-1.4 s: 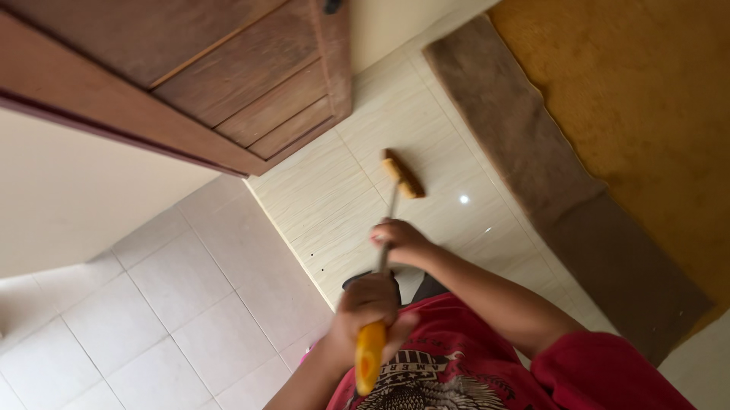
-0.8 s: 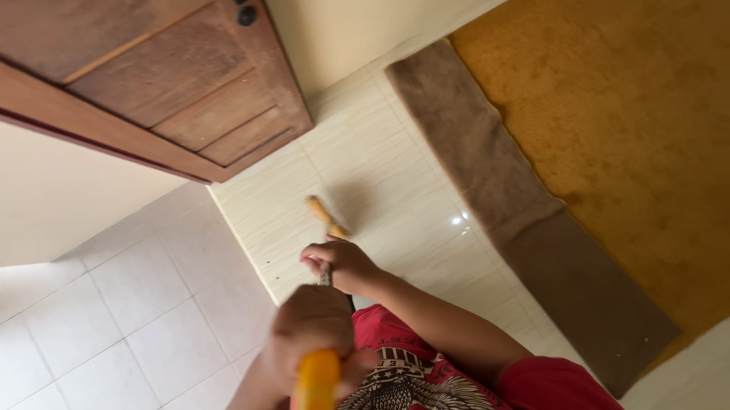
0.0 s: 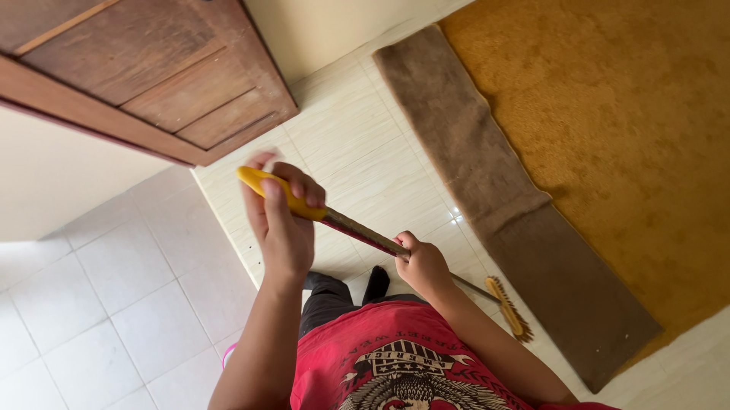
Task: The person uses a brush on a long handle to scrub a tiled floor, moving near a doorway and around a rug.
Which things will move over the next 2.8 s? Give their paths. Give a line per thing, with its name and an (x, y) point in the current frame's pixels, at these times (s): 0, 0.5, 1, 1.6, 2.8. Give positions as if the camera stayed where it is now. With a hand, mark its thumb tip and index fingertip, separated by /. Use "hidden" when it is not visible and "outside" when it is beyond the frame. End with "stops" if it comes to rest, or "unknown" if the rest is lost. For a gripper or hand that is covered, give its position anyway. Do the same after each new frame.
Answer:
long-handled yellow scrub brush: (376, 240) (355, 233) (311, 211) (167, 228) (159, 202)
left hand: (268, 177)/(269, 159) (230, 195)/(240, 223) (239, 218)/(242, 237) (58, 261)/(50, 276) (75, 174)/(89, 199)
right hand: (395, 247)/(397, 242) (388, 238)/(377, 230) (334, 210)/(326, 202) (203, 227)/(194, 219) (215, 220)/(207, 226)

